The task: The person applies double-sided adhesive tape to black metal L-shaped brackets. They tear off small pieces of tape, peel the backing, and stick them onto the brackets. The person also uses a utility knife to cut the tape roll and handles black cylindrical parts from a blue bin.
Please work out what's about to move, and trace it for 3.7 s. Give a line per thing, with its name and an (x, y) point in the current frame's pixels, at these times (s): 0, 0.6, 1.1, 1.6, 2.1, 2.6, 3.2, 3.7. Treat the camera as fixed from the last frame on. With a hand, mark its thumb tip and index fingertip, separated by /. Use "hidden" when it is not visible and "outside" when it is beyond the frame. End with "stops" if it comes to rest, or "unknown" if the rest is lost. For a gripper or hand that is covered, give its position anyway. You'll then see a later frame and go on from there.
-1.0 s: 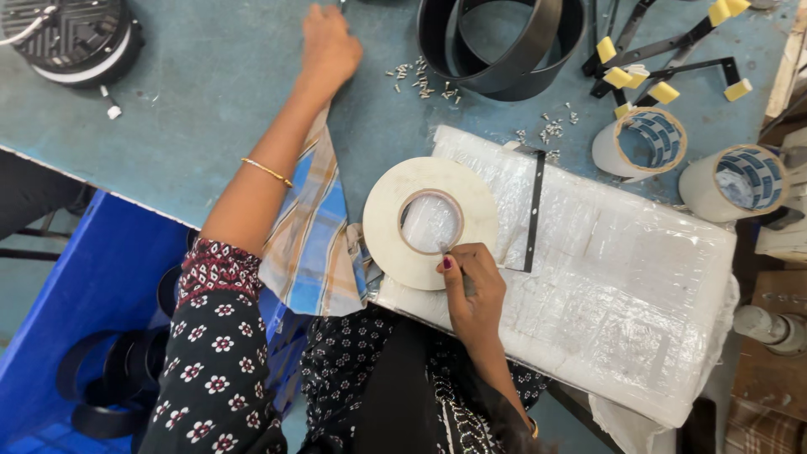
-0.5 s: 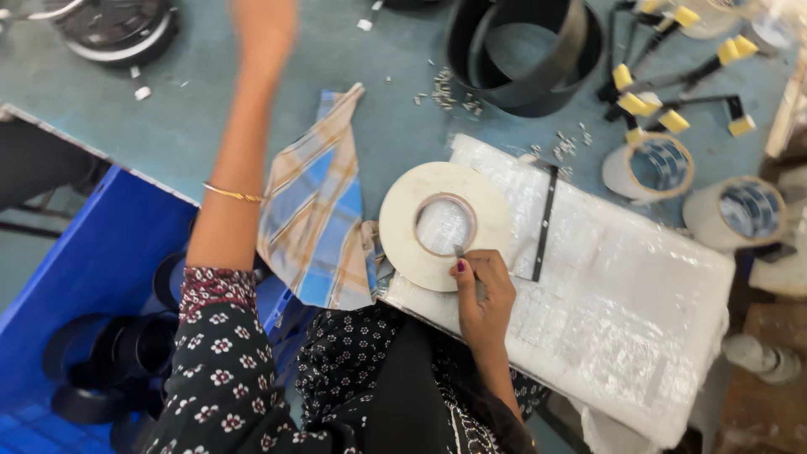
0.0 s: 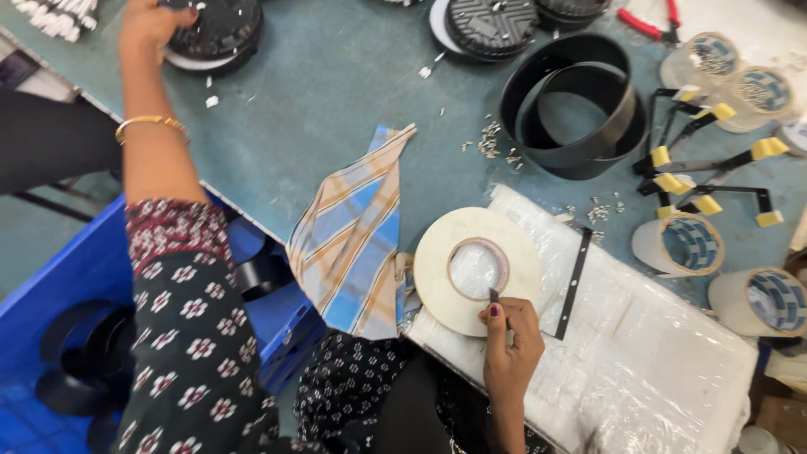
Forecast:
round black finned light housing with white rim and wire: (211, 30) (299, 72) (262, 41) (238, 18) (418, 60) (463, 111) stops
large double-sided tape roll with yellow backing: (478, 271) (478, 271) (478, 271) (478, 271) (478, 271) (478, 271) (509, 282) (524, 333)
green utility knife: (496, 304) (492, 306) (498, 309) (496, 312) (483, 321) (521, 350) (626, 432) (591, 416)
left hand: (208, 4)/outside (279, 62)/(240, 26) outside/(200, 2) (217, 3)/outside (331, 25)/(324, 6) unknown
right hand: (495, 306)/(484, 315) (492, 309)/(482, 315) (495, 308)/(484, 315) (493, 309)/(483, 315) (481, 313)/(472, 318) (533, 332)/(507, 335) (653, 414)/(612, 416) (584, 401)/(576, 402)

